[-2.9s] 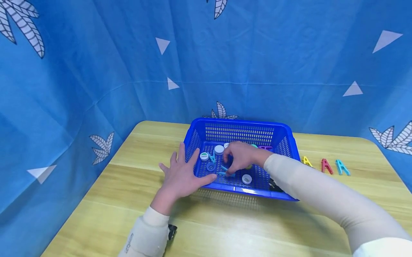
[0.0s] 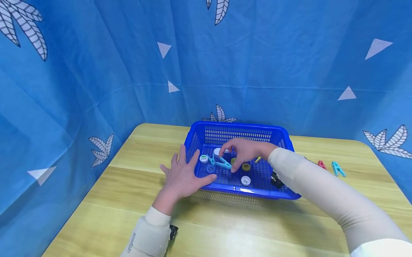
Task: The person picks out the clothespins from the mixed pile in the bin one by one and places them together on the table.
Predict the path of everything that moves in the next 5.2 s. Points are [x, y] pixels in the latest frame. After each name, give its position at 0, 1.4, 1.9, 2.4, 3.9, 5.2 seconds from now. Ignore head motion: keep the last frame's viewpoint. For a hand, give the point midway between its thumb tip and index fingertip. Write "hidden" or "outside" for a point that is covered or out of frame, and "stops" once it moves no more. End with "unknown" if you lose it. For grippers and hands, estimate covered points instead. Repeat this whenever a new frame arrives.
light blue clothespin: [223, 163] [255, 147] [272, 148] [287, 152] [328, 186] [333, 191]
right hand: [226, 164] [257, 148] [273, 149] [287, 153] [329, 187] [336, 190]

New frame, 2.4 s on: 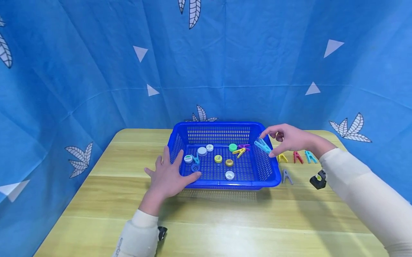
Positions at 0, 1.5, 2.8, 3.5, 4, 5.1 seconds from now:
light blue clothespin: [263, 146] [300, 174] [305, 177] [308, 173] [306, 174] [304, 174]
right hand: [264, 147] [302, 175] [309, 176] [309, 180] [306, 181] [296, 137]

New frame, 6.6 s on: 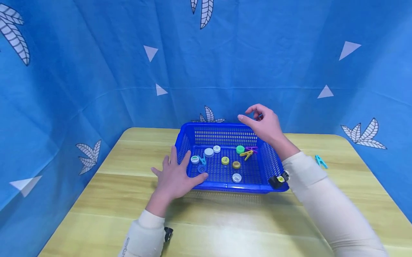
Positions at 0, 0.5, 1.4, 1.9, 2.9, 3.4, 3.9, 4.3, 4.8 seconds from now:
light blue clothespin: [203, 160] [203, 160] [203, 160] [203, 160] [202, 158] [201, 159] [200, 156] [200, 149] [213, 134]
right hand: [244, 115] [230, 116] [208, 138] [205, 149] [204, 158] [204, 158] [203, 156] [203, 149] [215, 136]

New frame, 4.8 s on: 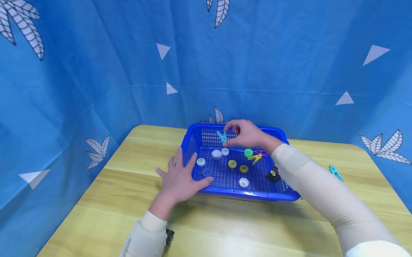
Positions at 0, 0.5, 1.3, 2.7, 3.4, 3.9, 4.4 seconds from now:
light blue clothespin: [222, 136] [240, 131] [270, 136] [317, 159] [341, 183] [350, 194] [350, 194]
right hand: [224, 138] [242, 133] [273, 137] [318, 160] [340, 184] [349, 194] [352, 195]

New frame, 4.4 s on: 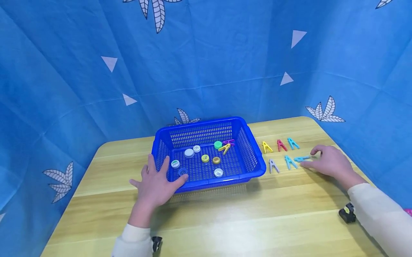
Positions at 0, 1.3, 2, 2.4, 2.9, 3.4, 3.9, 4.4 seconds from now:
right hand: [305, 160] [307, 166] [289, 139] [280, 126] [263, 116] [252, 111] [239, 113] [231, 118]

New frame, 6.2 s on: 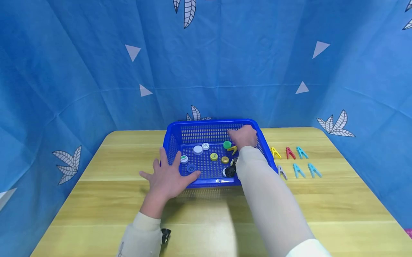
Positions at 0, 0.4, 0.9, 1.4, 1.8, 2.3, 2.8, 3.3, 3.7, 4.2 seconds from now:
right hand: [235, 131] [236, 134] [234, 140] [234, 140] [233, 147] [236, 151] [234, 150] [236, 152] stops

